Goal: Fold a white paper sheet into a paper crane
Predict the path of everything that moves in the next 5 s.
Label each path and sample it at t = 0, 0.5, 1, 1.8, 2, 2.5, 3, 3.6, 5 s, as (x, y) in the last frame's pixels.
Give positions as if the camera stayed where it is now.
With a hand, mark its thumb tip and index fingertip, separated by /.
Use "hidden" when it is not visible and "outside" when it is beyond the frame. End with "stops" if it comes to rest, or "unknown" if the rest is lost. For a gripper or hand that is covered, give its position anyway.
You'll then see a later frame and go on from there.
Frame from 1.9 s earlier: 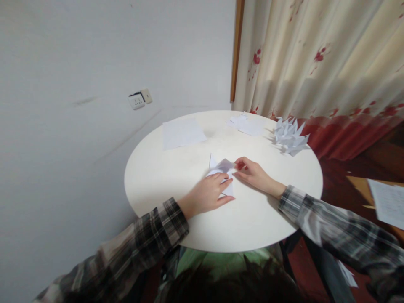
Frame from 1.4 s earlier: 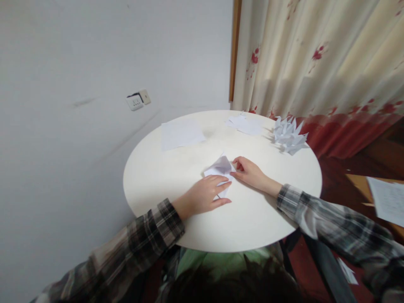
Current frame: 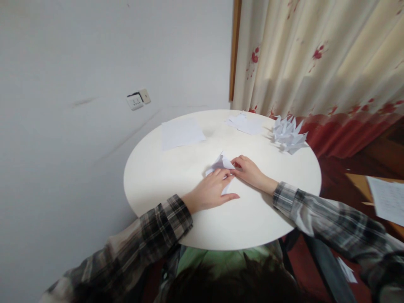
partly folded white paper crane: (222, 167) (221, 172) (221, 170) (222, 176) stops
left hand: (239, 199)/(236, 178) (237, 217)/(234, 192) (228, 201)/(226, 195) (234, 165)/(234, 161) (236, 160)/(236, 160) (237, 155)/(237, 156) (238, 156)/(238, 155) (237, 154)/(236, 155) (229, 157)/(235, 158)

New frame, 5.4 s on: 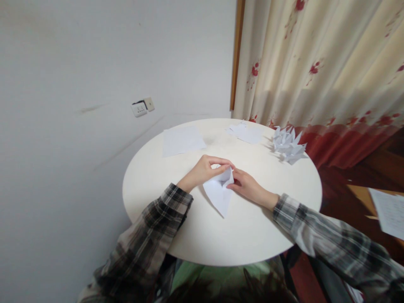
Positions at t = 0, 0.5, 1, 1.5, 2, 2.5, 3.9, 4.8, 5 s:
left hand: (229, 166)/(234, 168) (229, 165)/(234, 169) (232, 172)/(235, 168) (230, 163)/(233, 164) (228, 158)/(230, 159) (231, 164)/(230, 162) (232, 166)/(230, 167) stops

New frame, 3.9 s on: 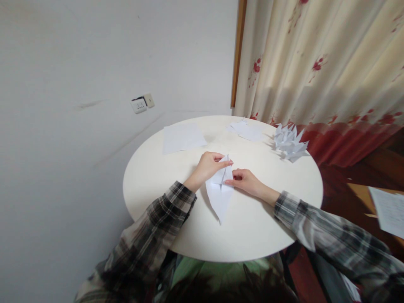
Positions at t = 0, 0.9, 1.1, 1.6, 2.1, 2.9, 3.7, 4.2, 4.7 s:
left hand: (234, 163)/(232, 164) (234, 162)/(228, 167) (234, 162)/(230, 166) (234, 160)/(232, 161) (232, 154)/(231, 162) (232, 169)/(224, 174) (234, 167)/(227, 172) (234, 158)/(231, 161) (231, 176)/(224, 175)

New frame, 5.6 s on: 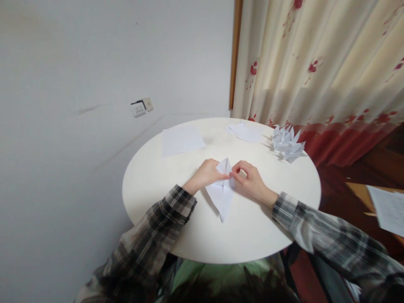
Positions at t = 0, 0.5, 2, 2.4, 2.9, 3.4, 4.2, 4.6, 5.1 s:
partly folded white paper crane: (221, 188) (225, 191) (222, 181) stops
left hand: (230, 177)/(224, 177) (234, 180)/(225, 181) (229, 170)/(224, 169) (226, 167)/(221, 167) (226, 165)/(219, 167) (227, 167)/(218, 170) stops
right hand: (231, 173)/(233, 176) (236, 166)/(237, 171) (232, 171)/(234, 176) stops

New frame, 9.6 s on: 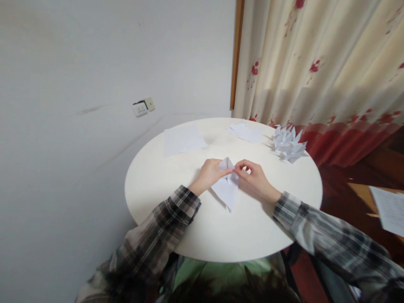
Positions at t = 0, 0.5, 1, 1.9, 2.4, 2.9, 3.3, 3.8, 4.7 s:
partly folded white paper crane: (226, 183) (227, 180) (226, 179) (227, 180) (227, 175) (231, 171) (231, 172) (230, 168) (234, 171)
left hand: (233, 171)/(228, 172) (227, 174)/(226, 175) (223, 171)/(221, 172) (226, 172)/(227, 173) (224, 168)/(220, 170) (227, 172)/(219, 173) (225, 179)/(219, 178) (219, 182)/(218, 186) (231, 192)/(229, 194)
right hand: (236, 170)/(236, 171) (232, 176)/(233, 177) (232, 174)/(234, 176) (234, 175)/(235, 177) (236, 172)/(236, 173) (240, 169)/(241, 168) (240, 172)/(241, 172) (237, 167)/(244, 168) (226, 175)/(234, 187)

